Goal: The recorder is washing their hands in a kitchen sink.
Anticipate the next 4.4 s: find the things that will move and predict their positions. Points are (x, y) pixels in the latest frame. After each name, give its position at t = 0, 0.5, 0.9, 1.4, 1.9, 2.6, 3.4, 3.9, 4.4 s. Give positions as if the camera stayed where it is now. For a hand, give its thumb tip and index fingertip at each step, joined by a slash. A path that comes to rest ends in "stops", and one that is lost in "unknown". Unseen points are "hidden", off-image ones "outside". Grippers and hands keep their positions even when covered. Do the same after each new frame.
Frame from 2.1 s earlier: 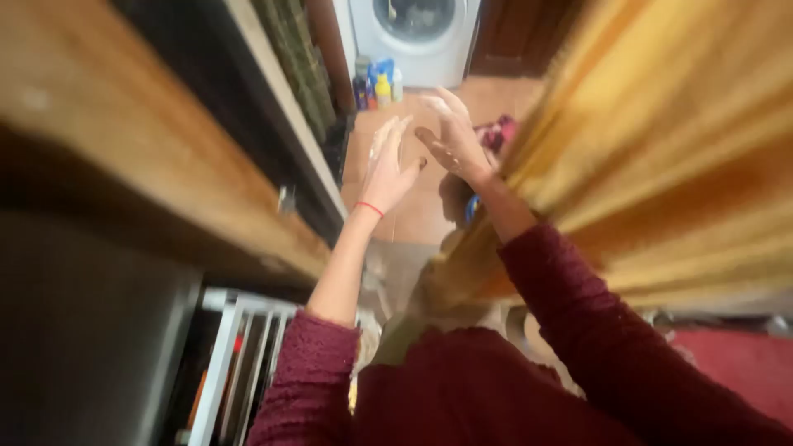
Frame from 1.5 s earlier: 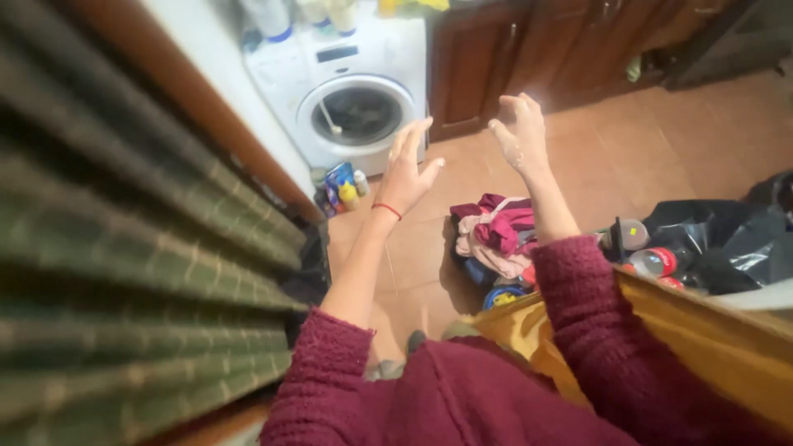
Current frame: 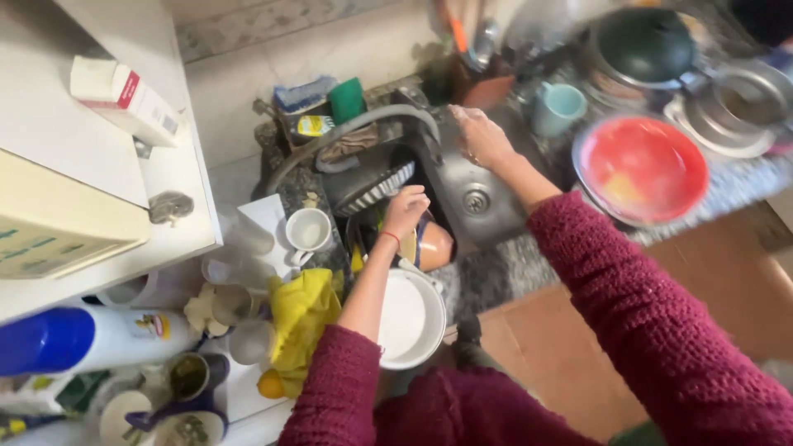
chrome faucet knob: (456, 114) (411, 83) stops
left hand: (427, 201)/(425, 191) (426, 183)/(423, 175) (430, 172)/(434, 170) (423, 168)/(428, 168) (416, 186)/(435, 191) (435, 176)/(433, 176) (413, 172)/(422, 175) (391, 188)/(418, 160) (424, 164)/(435, 160)
right hand: (461, 142)/(454, 105) (426, 108)/(400, 83) (441, 105)/(432, 81) (421, 181)/(422, 177) (441, 191)/(418, 167) (442, 202)/(424, 178) (464, 200)/(439, 186) (445, 183)/(440, 176) (432, 162)/(430, 176)

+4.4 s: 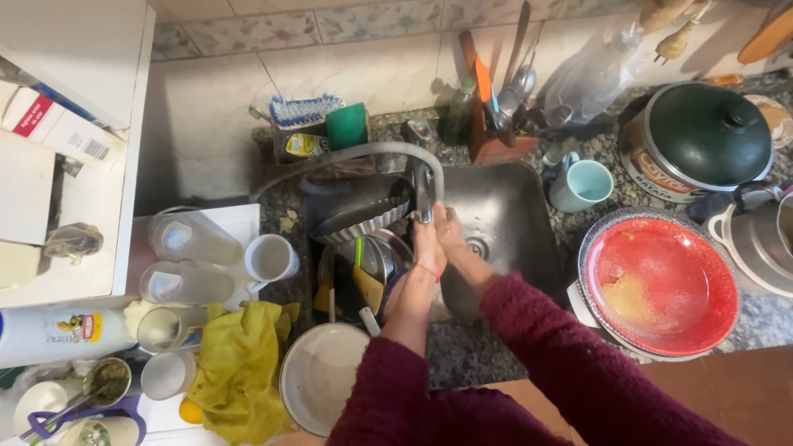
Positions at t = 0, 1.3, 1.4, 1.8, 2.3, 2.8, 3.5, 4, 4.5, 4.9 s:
left hand: (422, 208)/(436, 204) (428, 215)/(435, 212) (428, 215)/(433, 214) (429, 222)/(435, 223) (430, 219)/(432, 209) (424, 216)/(427, 207) (366, 230)/(408, 198) (361, 222)/(402, 194) (361, 223)/(402, 197) (387, 216)/(430, 207)
right hand: (432, 206)/(430, 217) (430, 217)/(424, 228) (427, 218)/(422, 225) (427, 217)/(423, 231) (429, 217)/(423, 225) (432, 218)/(427, 215) (422, 235)/(412, 235) (420, 217)/(426, 236) (420, 220)/(418, 229) (426, 207)/(426, 217)

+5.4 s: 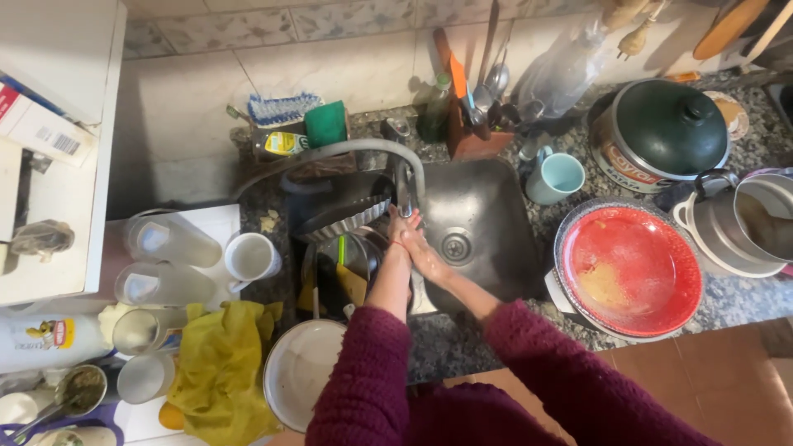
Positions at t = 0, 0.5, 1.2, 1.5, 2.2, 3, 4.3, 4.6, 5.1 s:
left hand: (392, 205)/(413, 208) (382, 206)/(411, 205) (388, 209)/(421, 207) (420, 223)/(418, 215) (430, 270)/(423, 220) (417, 265)/(408, 217) (419, 262)/(415, 215) (416, 243)/(425, 216) (415, 242)/(429, 230)
right hand: (409, 232)/(404, 219) (417, 241)/(410, 227) (407, 219)/(406, 219) (427, 206)/(422, 212) (416, 200)/(419, 216) (408, 214)/(405, 225) (408, 216)/(406, 208) (407, 221)/(426, 193) (406, 219)/(410, 213)

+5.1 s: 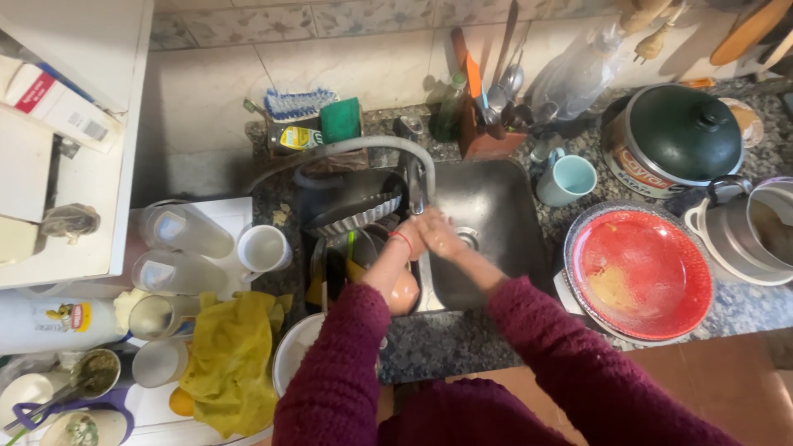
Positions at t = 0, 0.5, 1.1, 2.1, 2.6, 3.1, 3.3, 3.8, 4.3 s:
left hand: (423, 243)/(436, 231) (424, 223)/(427, 211) (426, 213)/(427, 215) (424, 209)/(424, 213) (420, 217)/(424, 217) (418, 220)/(424, 218) (414, 222)/(422, 217) (418, 223)/(424, 216) (415, 221)/(421, 222)
right hand: (415, 219)/(419, 213) (412, 239)/(403, 215) (451, 260)/(421, 228) (444, 246)/(409, 233) (445, 248)/(409, 234) (447, 249)/(408, 236) (446, 249)/(405, 234) stops

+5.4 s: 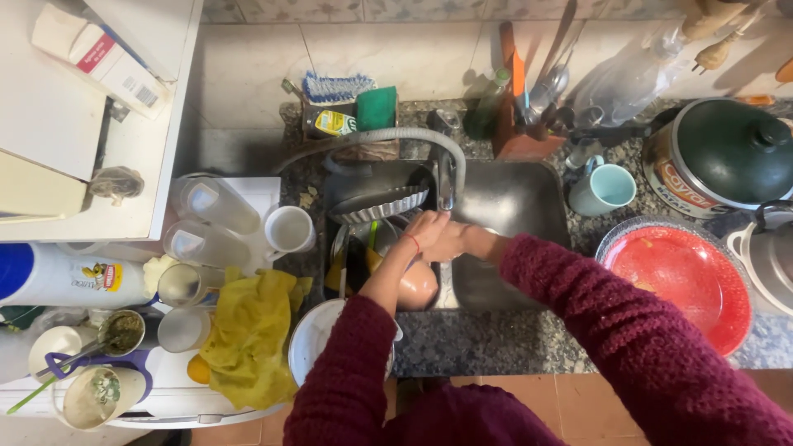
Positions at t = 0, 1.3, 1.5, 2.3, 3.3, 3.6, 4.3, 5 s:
left hand: (448, 213)/(443, 224) (463, 205)/(476, 207) (471, 214)/(479, 201) (432, 209)/(440, 218) (458, 214)/(454, 228) (441, 208)/(450, 222) (463, 217)/(458, 218) (463, 223)/(462, 199)
right hand: (420, 254)/(415, 250) (454, 218)/(454, 216) (456, 199)/(455, 197) (450, 190)/(448, 190) (501, 179)/(460, 164) (496, 181)/(458, 166) (490, 179)/(452, 171) (478, 179)/(440, 178)

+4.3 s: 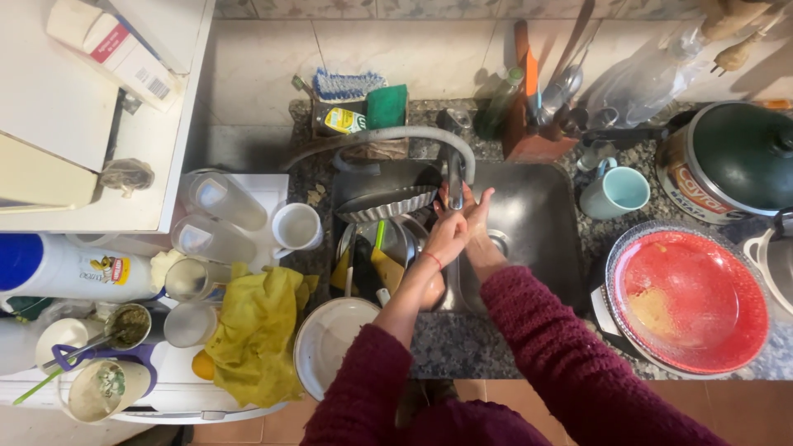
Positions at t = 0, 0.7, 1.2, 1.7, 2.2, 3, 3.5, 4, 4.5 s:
left hand: (467, 227)/(461, 228) (467, 234)/(466, 210) (455, 227)/(449, 225) (452, 218)/(445, 215) (444, 211)/(443, 209) (465, 227)/(457, 203) (462, 213)/(447, 192) (461, 214)/(463, 219) (436, 205)/(444, 205)
right hand: (495, 189)/(457, 179) (483, 188)/(445, 187) (498, 188)/(459, 179) (500, 191)/(460, 183) (501, 190)/(461, 182) (492, 193)/(451, 187) (477, 193)/(440, 194) (447, 212)/(453, 207) (445, 239)/(440, 210)

